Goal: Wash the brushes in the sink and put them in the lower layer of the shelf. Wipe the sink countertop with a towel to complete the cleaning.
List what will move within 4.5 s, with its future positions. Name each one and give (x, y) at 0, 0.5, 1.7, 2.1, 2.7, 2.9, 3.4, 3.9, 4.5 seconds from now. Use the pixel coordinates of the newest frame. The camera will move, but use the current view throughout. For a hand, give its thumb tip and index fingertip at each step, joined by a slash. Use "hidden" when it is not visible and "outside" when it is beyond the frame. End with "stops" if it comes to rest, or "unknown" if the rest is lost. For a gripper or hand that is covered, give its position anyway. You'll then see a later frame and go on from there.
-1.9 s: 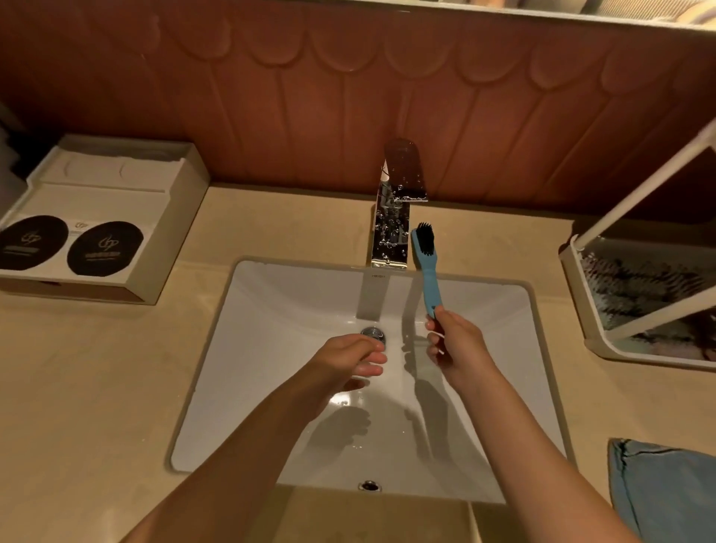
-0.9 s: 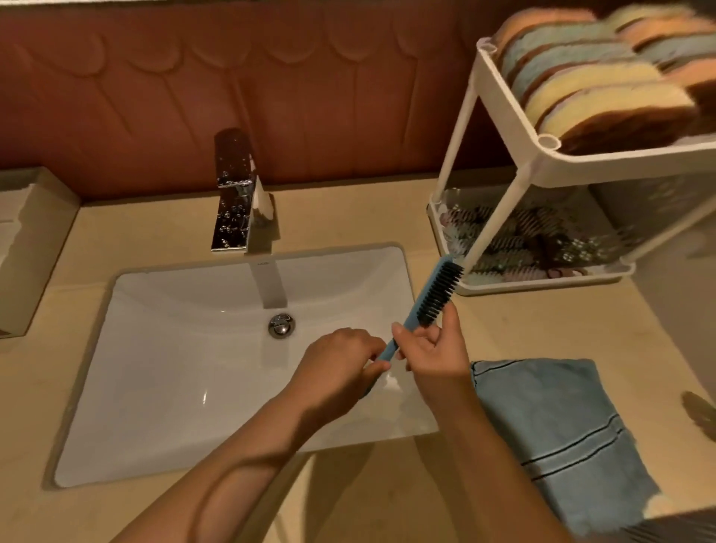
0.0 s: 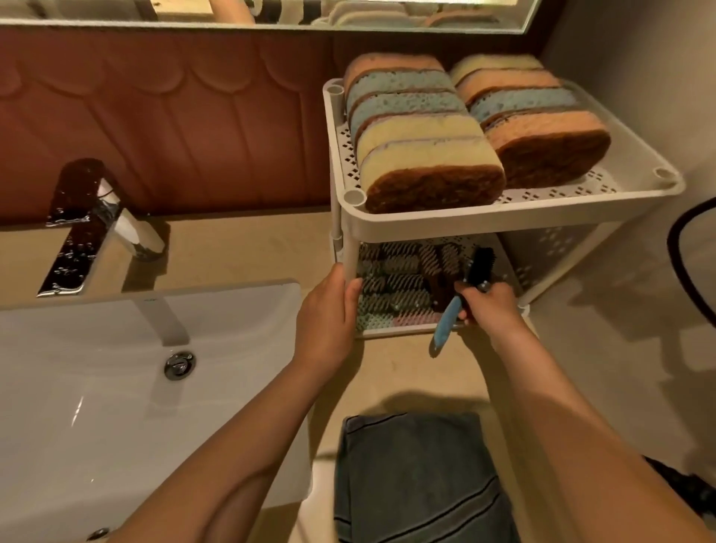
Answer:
blue brush with black bristles: (460, 299) (463, 282) stops
blue towel with dark stripes: (420, 487) (420, 487) (420, 487) (424, 507) (379, 434) (375, 406) (379, 436) outside outside
left hand: (360, 276)/(358, 271) (360, 277)/(352, 278) (360, 314)/(344, 304) (408, 499)/(403, 446) (369, 432)/(364, 371) (363, 402)/(359, 346) (371, 434)/(359, 378) outside/(336, 487) outside/(268, 516)
right hand: (458, 282)/(463, 291) (452, 270)/(469, 258) (446, 366)/(437, 342) (428, 473)/(450, 430) (387, 405)/(407, 371) (383, 383)/(402, 352) (389, 418)/(404, 383) (369, 534)/(395, 478) outside/(319, 514)

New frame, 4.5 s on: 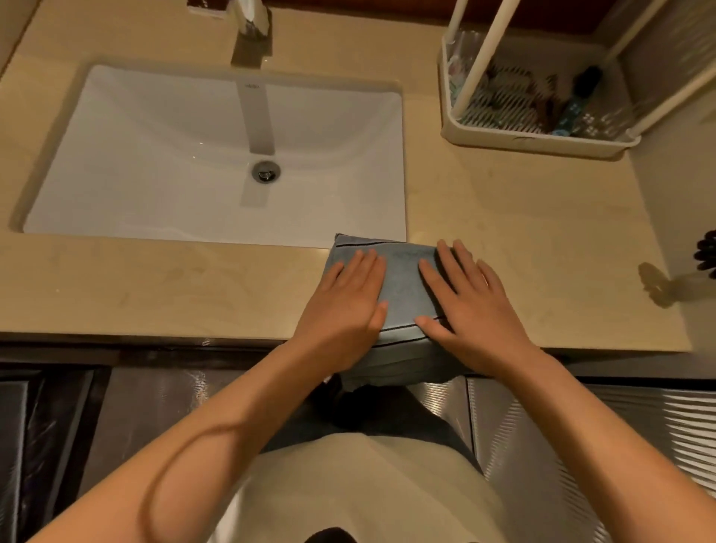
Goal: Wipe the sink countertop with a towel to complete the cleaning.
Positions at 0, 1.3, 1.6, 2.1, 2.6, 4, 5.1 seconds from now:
blue towel with dark stripes: (403, 308) (106, 287) (14, 286) outside outside outside outside
left hand: (385, 293)/(383, 243) (121, 289)/(117, 252) (15, 290)/outside outside outside outside outside
right hand: (416, 315)/(423, 254) (112, 320)/(147, 252) (29, 310)/(69, 254) outside outside outside (30, 235)/(60, 194)

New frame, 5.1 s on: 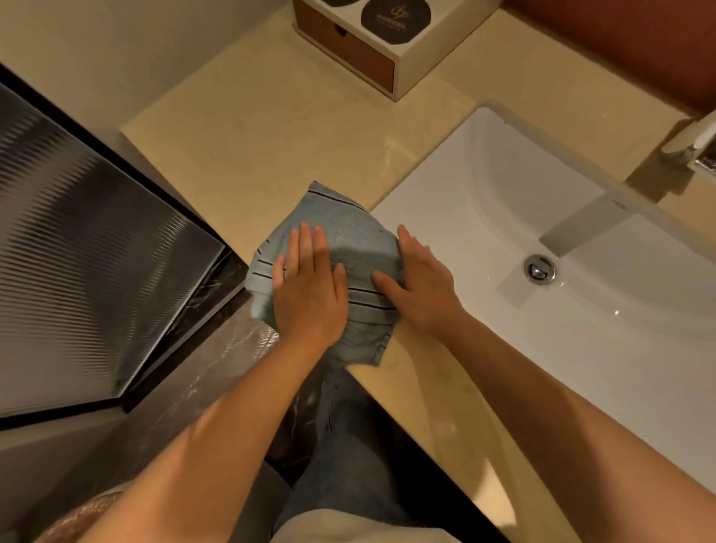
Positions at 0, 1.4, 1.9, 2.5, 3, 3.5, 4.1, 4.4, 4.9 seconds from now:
blue towel with dark stripes: (336, 277) (476, 108) (512, 76) (517, 76) (526, 77) (574, 129) (596, 168) (689, 223) outside
left hand: (338, 264)/(314, 226) (485, 103)/(472, 62) (518, 66)/(505, 29) (521, 47)/(521, 47) (541, 44)/(544, 21) (582, 107)/(599, 76) (577, 170)/(623, 122) (673, 212)/(665, 203) outside
right hand: (370, 268)/(396, 226) (538, 96)/(545, 80) (562, 61)/(604, 29) (554, 35)/(582, 38) (559, 42)/(588, 40) (608, 109)/(647, 101) (615, 182)/(647, 177) (713, 229)/outside outside

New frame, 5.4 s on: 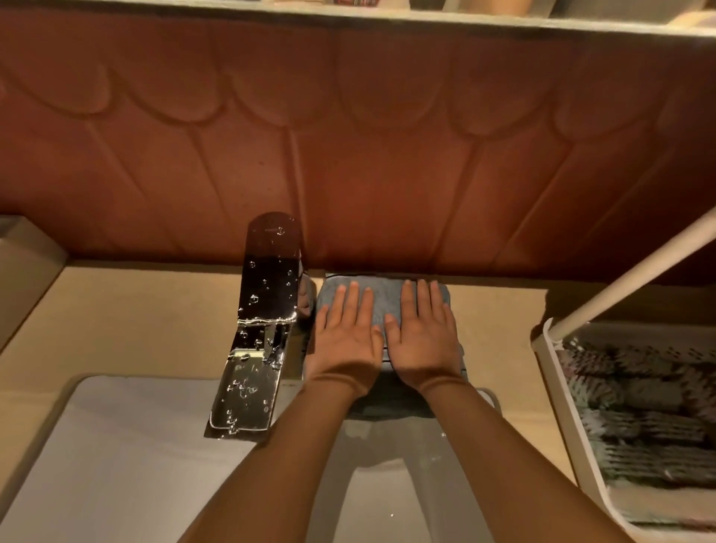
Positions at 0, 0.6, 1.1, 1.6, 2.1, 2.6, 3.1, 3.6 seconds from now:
blue towel with dark stripes: (384, 344) (387, 335) (412, 344) (463, 385) (467, 417) outside outside outside
left hand: (378, 323)/(368, 280) (379, 303)/(373, 270) (398, 314)/(393, 278) (453, 362)/(445, 317) (408, 417)/(392, 414) outside/(439, 518) outside outside
right hand: (391, 315)/(409, 276) (395, 294)/(401, 283) (420, 305)/(429, 275) (473, 351)/(491, 312) (468, 390)/(499, 346) (485, 512)/(500, 434) outside outside

